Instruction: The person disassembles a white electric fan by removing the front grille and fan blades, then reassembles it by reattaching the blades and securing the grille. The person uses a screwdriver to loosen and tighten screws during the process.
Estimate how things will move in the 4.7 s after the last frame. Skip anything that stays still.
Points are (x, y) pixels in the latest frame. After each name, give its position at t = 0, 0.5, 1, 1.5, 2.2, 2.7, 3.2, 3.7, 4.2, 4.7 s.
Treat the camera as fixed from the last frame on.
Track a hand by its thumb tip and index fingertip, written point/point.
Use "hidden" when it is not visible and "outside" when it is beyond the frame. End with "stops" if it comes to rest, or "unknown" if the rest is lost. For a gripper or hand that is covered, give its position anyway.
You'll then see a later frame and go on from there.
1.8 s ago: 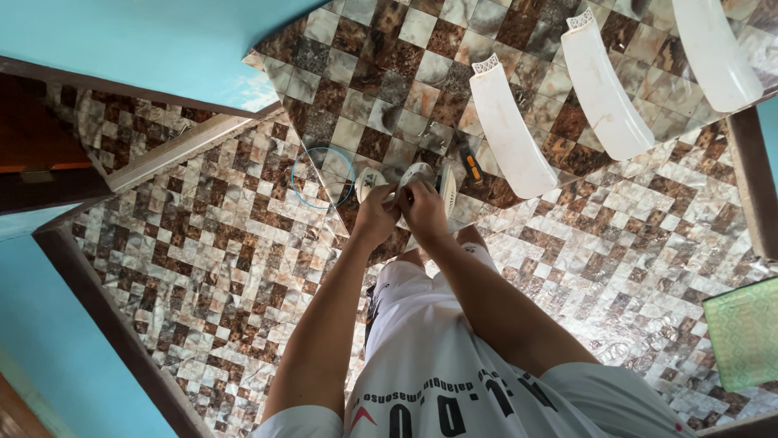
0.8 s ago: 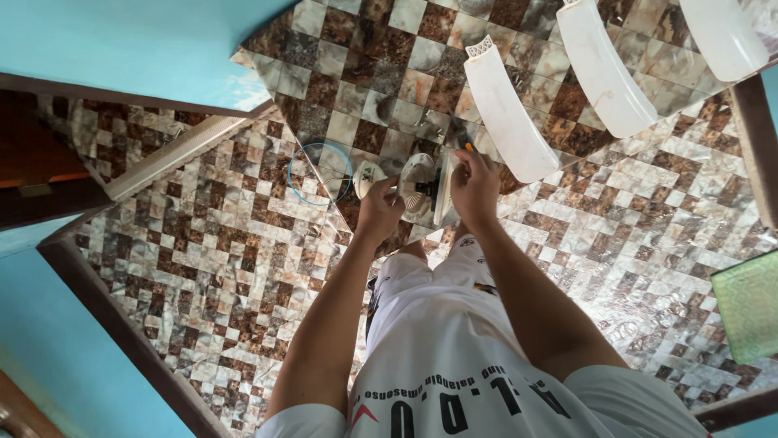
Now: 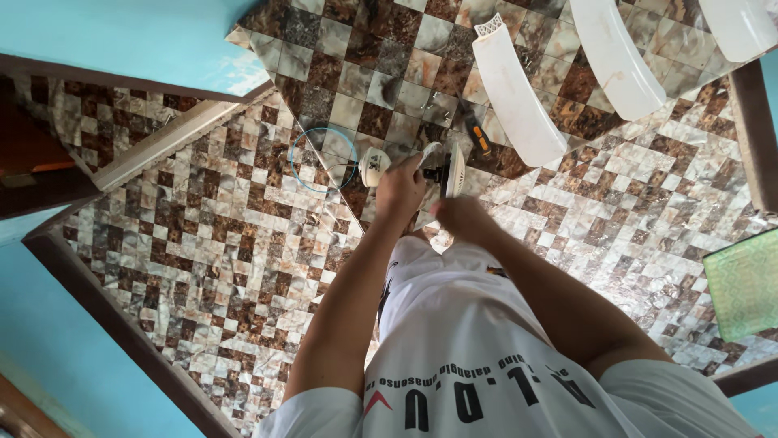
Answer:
left hand: (418, 171)/(420, 153) (426, 167)/(433, 157) (425, 170)/(433, 158) (410, 191)/(415, 165) (404, 183)/(393, 170) (407, 186)/(395, 168) (407, 183)/(395, 166) (405, 188)/(394, 166) stops
right hand: (432, 211)/(432, 210) (427, 208)/(430, 199) (415, 202)/(415, 200) (439, 191)/(439, 190) (405, 175)/(399, 175) (404, 172)/(400, 171) (405, 172)/(399, 170) (402, 174)/(397, 170) (406, 180)/(401, 177) (404, 178)/(397, 176)

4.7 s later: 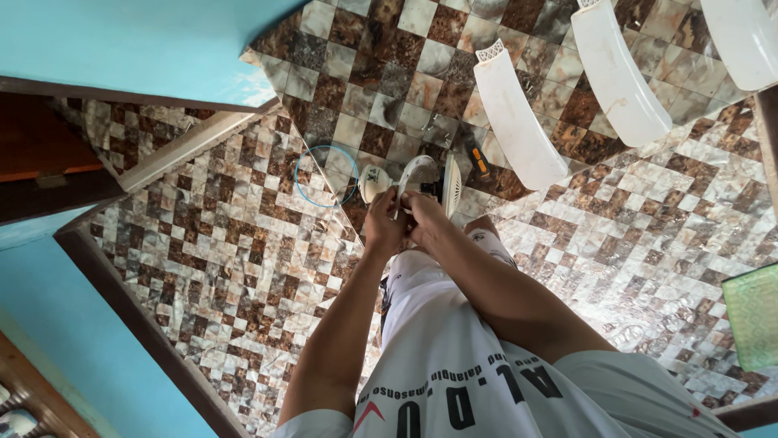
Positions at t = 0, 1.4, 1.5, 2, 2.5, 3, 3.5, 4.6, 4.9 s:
white fan motor assembly with round vented housing: (416, 181) (399, 181) (399, 184) (403, 187) (406, 189) (403, 191) (403, 186) (399, 176) (399, 174)
left hand: (402, 208)/(393, 186) (398, 211)/(385, 194) (400, 207)/(386, 195) (400, 224)/(388, 202) (408, 217)/(391, 191) (402, 222)/(382, 184) (408, 207)/(391, 185) (423, 206)/(407, 179) (424, 205)/(411, 176)
right hand: (404, 194)/(397, 192) (421, 192)/(413, 186) (436, 176)/(432, 171) (439, 183)/(452, 160) (430, 208)/(458, 170) (433, 203)/(450, 164) (429, 199)/(440, 160) (426, 179)/(424, 148) (427, 177)/(423, 150)

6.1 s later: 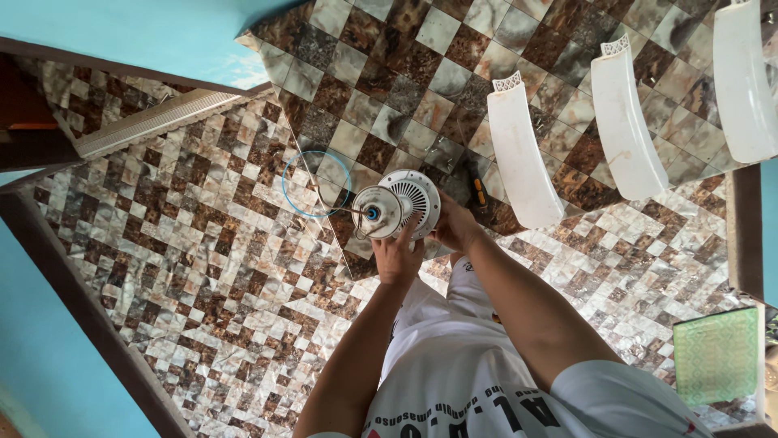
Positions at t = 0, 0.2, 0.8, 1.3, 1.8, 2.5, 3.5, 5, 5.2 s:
left hand: (420, 240)/(417, 212) (419, 242)/(417, 214) (414, 243)/(415, 216) (413, 242)/(408, 230) (408, 236)/(380, 205) (403, 224)/(394, 210) (380, 203)/(379, 194) (364, 199)/(378, 192) (363, 196)/(379, 193)
right hand: (434, 201)/(425, 186) (441, 199)/(424, 188) (435, 196)/(429, 192) (429, 202)/(427, 193) (428, 202)/(428, 194) (427, 195)/(425, 191) (428, 191)/(423, 180) (457, 217)/(463, 191) (459, 215)/(461, 198)

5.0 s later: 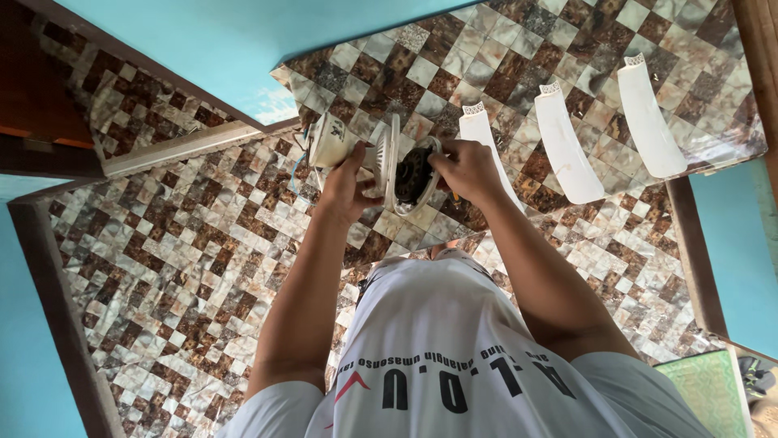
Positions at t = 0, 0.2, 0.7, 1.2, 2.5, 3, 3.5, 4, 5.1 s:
white fan motor assembly with round vented housing: (388, 163) (386, 163) (389, 164) (391, 171) (387, 144) (391, 127) (390, 151) (388, 161) (388, 181)
left hand: (359, 145)/(371, 151) (359, 144)/(372, 152) (366, 155)/(391, 158) (375, 169)/(396, 167) (366, 116)/(394, 110) (368, 128)/(402, 125) (357, 147)/(403, 146) (371, 150)/(399, 145) (376, 174)/(388, 189)
right hand: (434, 158)/(439, 144) (434, 154)/(437, 148) (416, 153)/(429, 154) (419, 146)/(426, 150) (427, 169)/(432, 170) (468, 147)/(454, 144) (455, 120)/(442, 120) (444, 124)/(437, 126) (418, 165)/(417, 169)

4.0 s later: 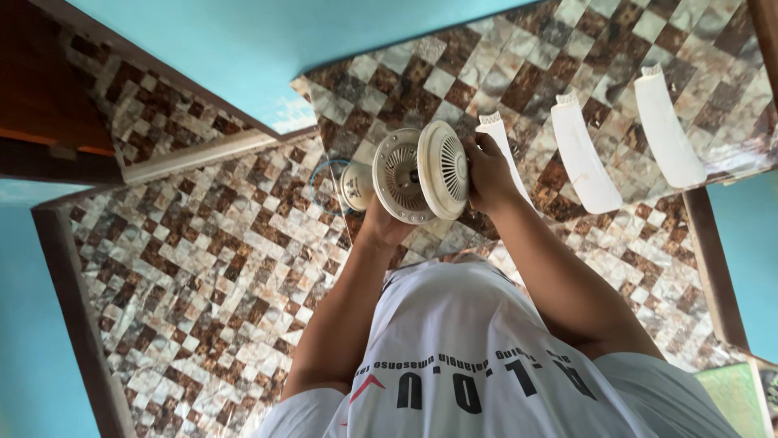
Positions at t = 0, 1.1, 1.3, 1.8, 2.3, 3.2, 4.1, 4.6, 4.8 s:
white fan motor assembly with round vented housing: (412, 175) (406, 190) (405, 192) (405, 195) (408, 190) (413, 184) stops
left hand: (396, 166)/(424, 160) (394, 183)/(406, 198) (393, 187)/(404, 199) (388, 188)/(402, 199) (388, 186)/(404, 202) (397, 201)/(394, 191) (395, 204)/(393, 196) stops
right hand: (469, 136)/(462, 138) (437, 174)/(436, 178) (434, 176)/(435, 178) (419, 220)/(419, 219) (403, 206)/(399, 208) (409, 199)/(404, 200) (401, 198)/(400, 201) (400, 201)/(397, 203) (406, 209)/(403, 202)

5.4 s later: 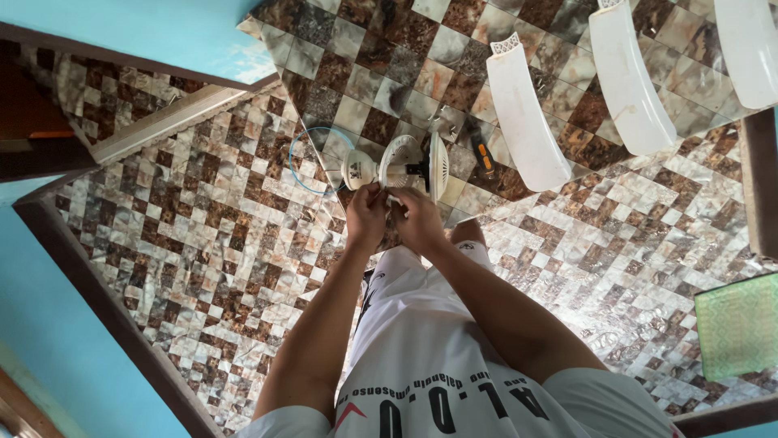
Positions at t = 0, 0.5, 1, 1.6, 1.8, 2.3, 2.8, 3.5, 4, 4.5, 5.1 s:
white fan motor assembly with round vented housing: (399, 167) (398, 168) (396, 168) (391, 170) (393, 172) (397, 183) (399, 199) (404, 198) (404, 201) (409, 204) (418, 195)
left hand: (383, 194)/(381, 189) (389, 196)/(380, 184) (390, 196)/(382, 184) (395, 195)/(384, 181) (396, 200)/(387, 185) (402, 213)/(388, 194) (410, 236)/(402, 202) (418, 240)/(412, 206) (424, 242)/(414, 210) (426, 244)/(417, 214) (444, 234)/(434, 208)
right hand: (397, 206)/(391, 190) (459, 190)/(461, 179) (418, 158)/(442, 139) (410, 178)/(428, 148) (414, 164)/(430, 150) (419, 182)/(432, 156) (421, 208)/(427, 164) (429, 201)/(430, 162) (426, 207)/(424, 164) (418, 189)/(432, 168) (444, 183)/(440, 168)

